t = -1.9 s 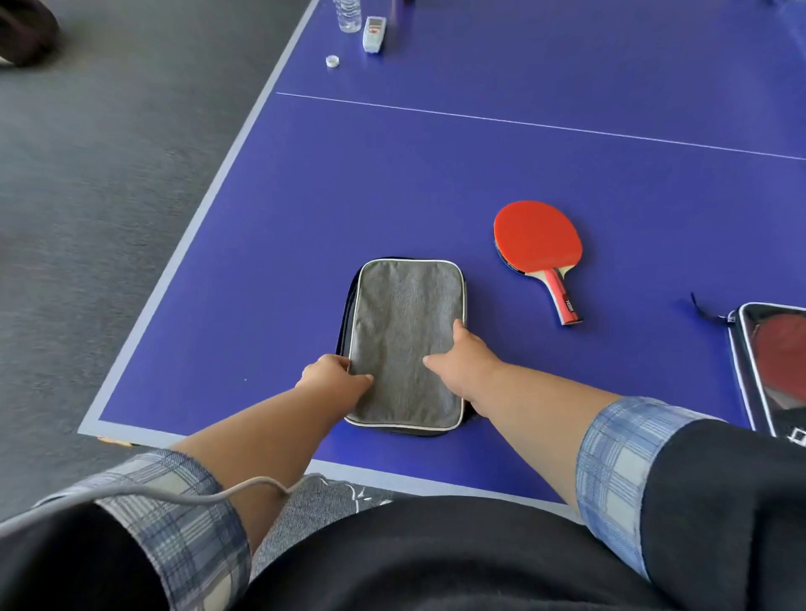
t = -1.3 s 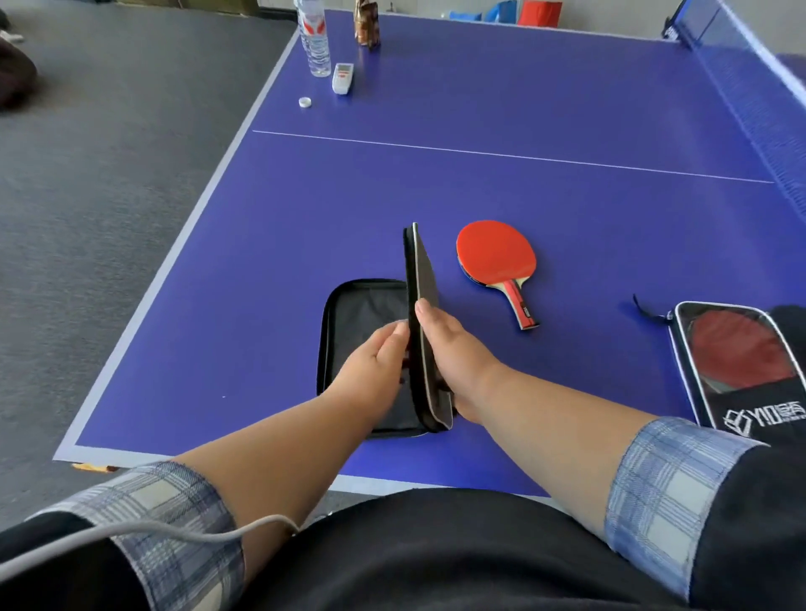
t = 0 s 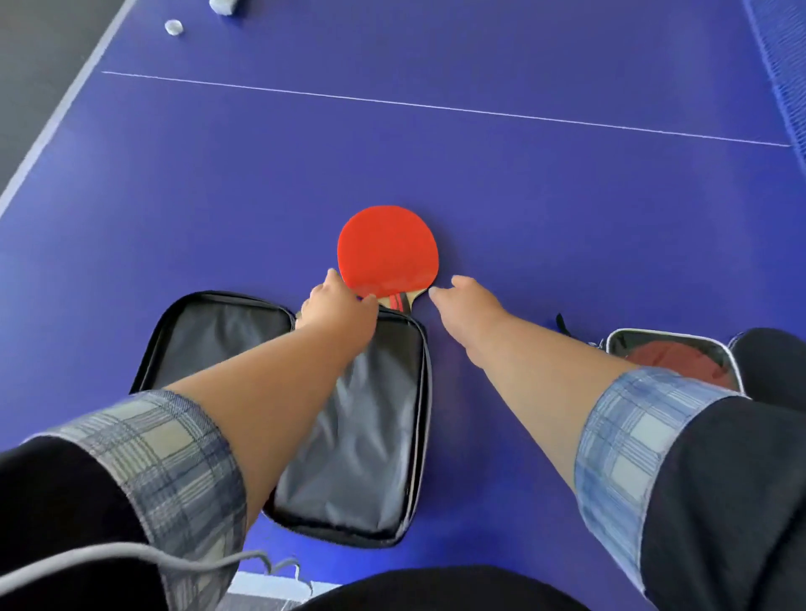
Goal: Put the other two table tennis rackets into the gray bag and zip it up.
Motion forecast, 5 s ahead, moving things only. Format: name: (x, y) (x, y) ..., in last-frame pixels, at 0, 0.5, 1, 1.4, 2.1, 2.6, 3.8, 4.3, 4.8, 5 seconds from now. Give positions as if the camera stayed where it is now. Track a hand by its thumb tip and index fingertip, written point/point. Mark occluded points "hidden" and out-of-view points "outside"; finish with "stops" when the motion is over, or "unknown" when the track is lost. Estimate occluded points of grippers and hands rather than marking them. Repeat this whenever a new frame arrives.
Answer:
red table tennis racket: (389, 262) (419, 240) (334, 296) (220, 345) (227, 356) (215, 364) hidden hidden (193, 449) (193, 449)
black table tennis racket: (771, 365) (771, 365) (771, 365) (771, 365) (771, 365) (771, 365) (771, 365) (790, 397) (754, 364) (681, 361)
left hand: (364, 297)/(348, 299) (411, 298)/(392, 285) (292, 318)/(286, 301) (158, 362)/(170, 344) (170, 364)/(178, 346) (166, 375)/(157, 347) outside (795, 419)/(756, 409) (752, 406)/(739, 368) (655, 398)/(624, 357)
right hand: (435, 289)/(453, 278) (452, 257)/(465, 224) (361, 325)/(382, 292) (258, 402)/(250, 389) (232, 415)/(249, 393) (242, 422)/(272, 392) outside outside outside (750, 399)/(754, 369)

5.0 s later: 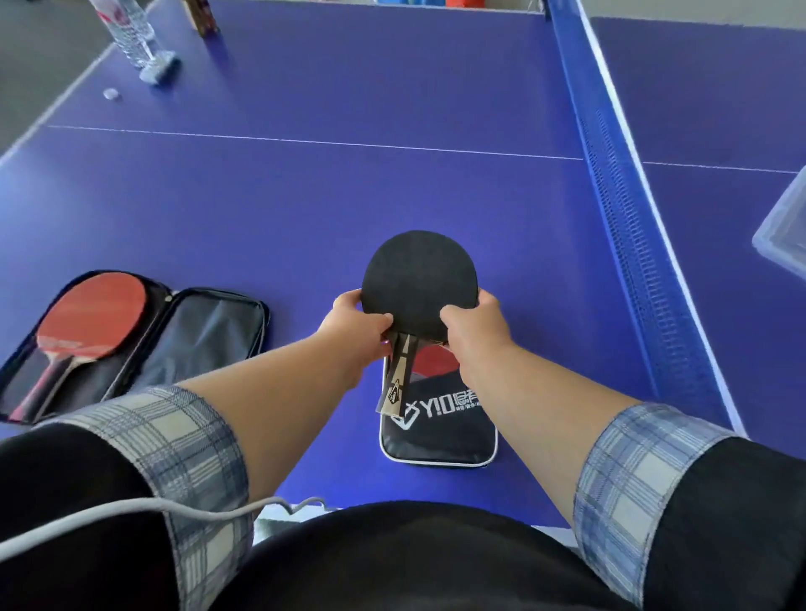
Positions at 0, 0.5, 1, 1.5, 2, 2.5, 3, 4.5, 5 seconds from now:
gray racket bag: (141, 353) (141, 353) (141, 353) (141, 353) (141, 353) (141, 353) (151, 360) (114, 353) (113, 365)
black table tennis racket: (418, 296) (209, 314) (75, 318) (86, 322) (91, 321) (87, 315) (87, 315) hidden hidden
left hand: (385, 319)/(368, 292) (164, 329)/(167, 306) (16, 333)/(44, 318) (33, 329)/(59, 318) (41, 323)/(64, 304) (80, 331)/(87, 299) (206, 421)/(211, 366) (53, 344)/(62, 285) (111, 315)/(127, 285)
right hand: (449, 314)/(453, 293) (223, 333)/(241, 314) (82, 342)/(110, 319) (105, 346)/(141, 314) (107, 348)/(162, 310) (246, 362)/(296, 348) (219, 367)/(220, 365) (57, 354)/(71, 319) (164, 302)/(166, 293)

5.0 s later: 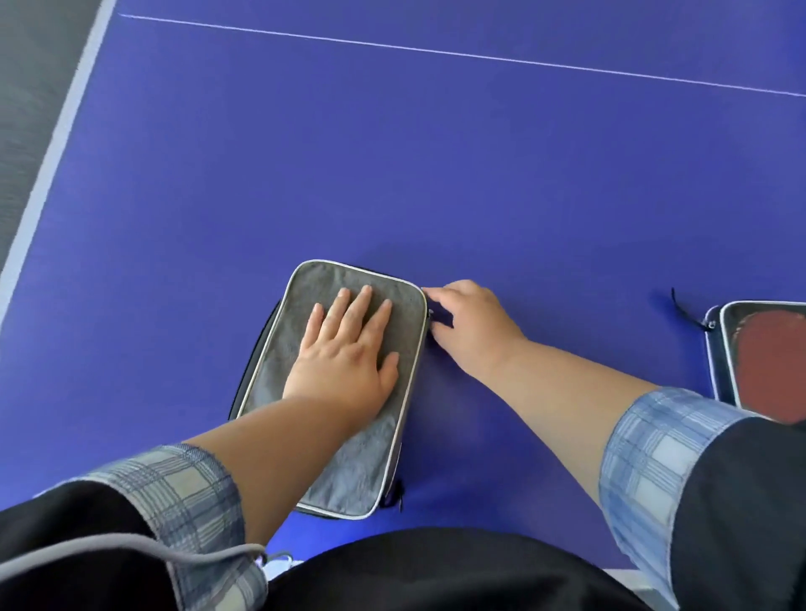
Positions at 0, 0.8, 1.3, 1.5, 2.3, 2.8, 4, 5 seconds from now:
left hand: (393, 349)/(382, 299) (379, 333)/(375, 296) (375, 334)/(372, 295) (375, 333)/(371, 293) (278, 289)/(301, 275) (258, 306)/(261, 301) (212, 481)/(216, 473) (360, 533)/(359, 522)
right hand: (434, 322)/(419, 304) (413, 264)/(413, 271) (293, 249)/(303, 256) (273, 267)/(284, 271) (291, 347)/(308, 291) (288, 348)/(304, 293) (299, 407)/(279, 347) (298, 419)/(274, 352)

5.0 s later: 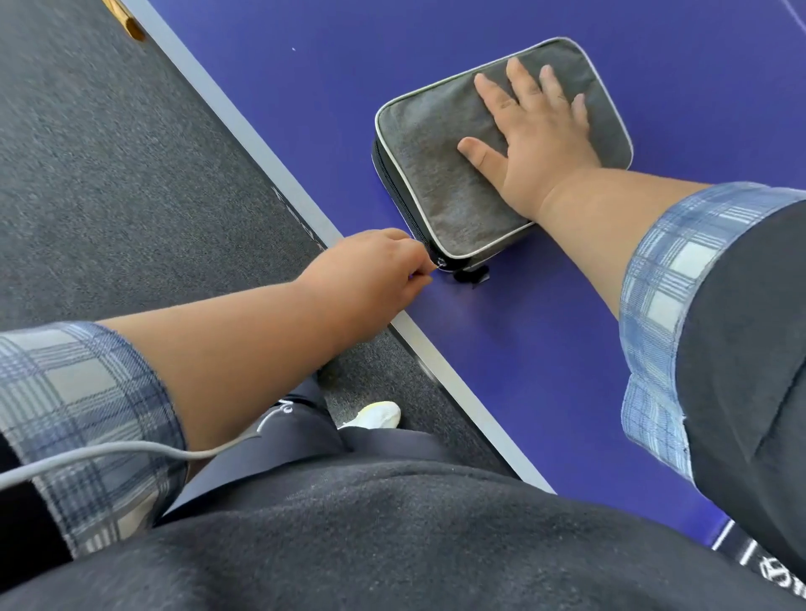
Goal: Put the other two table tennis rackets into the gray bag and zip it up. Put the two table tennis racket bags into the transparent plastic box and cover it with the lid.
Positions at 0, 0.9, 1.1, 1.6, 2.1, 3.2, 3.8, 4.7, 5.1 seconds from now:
gray racket bag: (501, 149) (519, 138) (519, 157) (734, 297) outside outside outside hidden hidden
black racket bag with clear window: (768, 564) (768, 564) (768, 564) (768, 564) (768, 564) (617, 429) (606, 432) outside outside
left hand: (426, 269)/(423, 269) (454, 117)/(425, 74) (477, 158)/(438, 147) (682, 263)/(646, 233) outside outside outside unknown
right hand: (464, 138)/(484, 80) (513, 212)/(507, 220) (523, 212)/(508, 243) (668, 353)/(635, 361) outside outside outside unknown

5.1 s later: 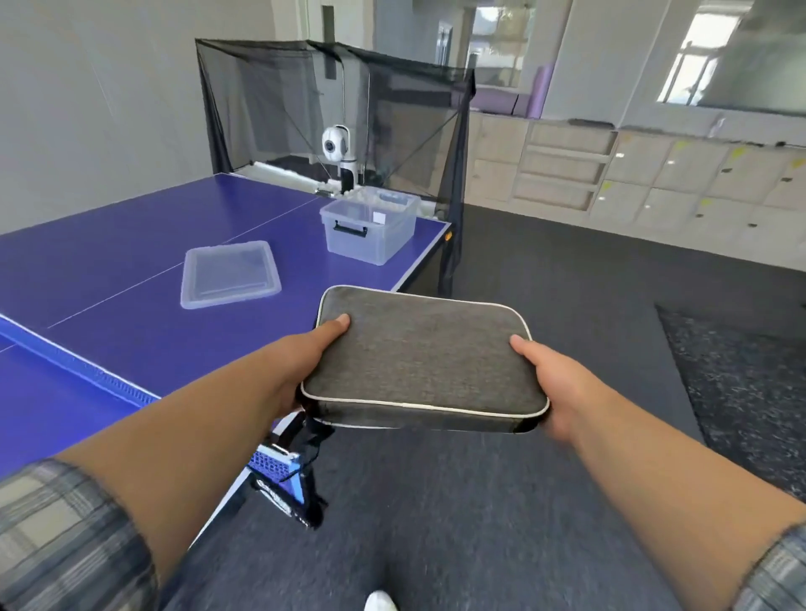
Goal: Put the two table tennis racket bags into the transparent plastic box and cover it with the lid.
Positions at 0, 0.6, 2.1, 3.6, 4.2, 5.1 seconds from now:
gray racket bag: (423, 353) (453, 238) (374, 202) (370, 228) stops
black racket bag with clear window: (390, 426) (425, 271) (384, 217) stops
left hand: (351, 315)/(349, 349) (419, 211)/(407, 240) (351, 209)/(351, 224) (316, 244)/(309, 246) (283, 286)/(275, 283) (288, 290)/(280, 282)
right hand: (508, 342)/(495, 352) (503, 231)/(494, 238) (386, 183)/(382, 186) (327, 200)/(316, 194) (301, 267)/(297, 274) (280, 278)/(281, 283)

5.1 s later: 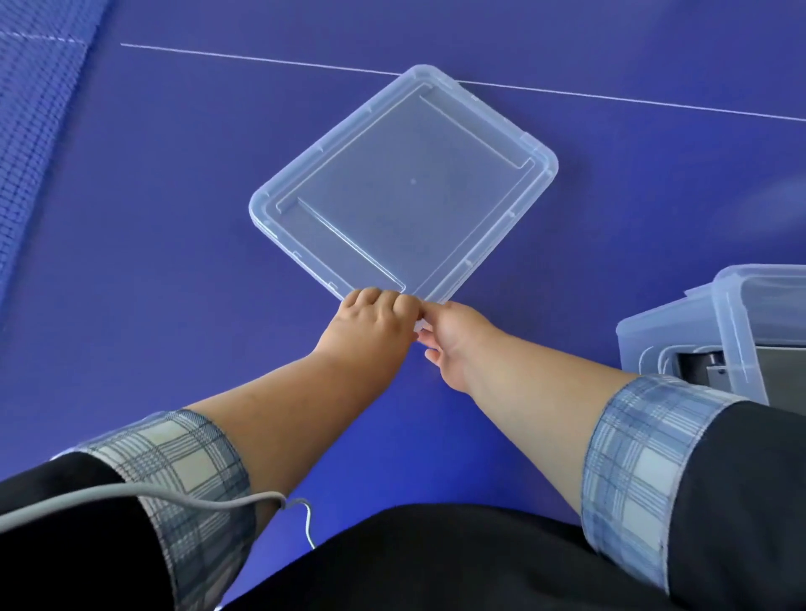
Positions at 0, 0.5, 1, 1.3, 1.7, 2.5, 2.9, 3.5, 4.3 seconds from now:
transparent plastic lid: (405, 193) (445, 205) (707, 286) outside outside outside outside (772, 386) (776, 380)
left hand: (387, 345)/(394, 318) (473, 420)/(513, 379) outside outside outside outside outside outside outside
right hand: (404, 310)/(408, 310) (501, 365)/(524, 377) outside outside outside outside outside outside outside

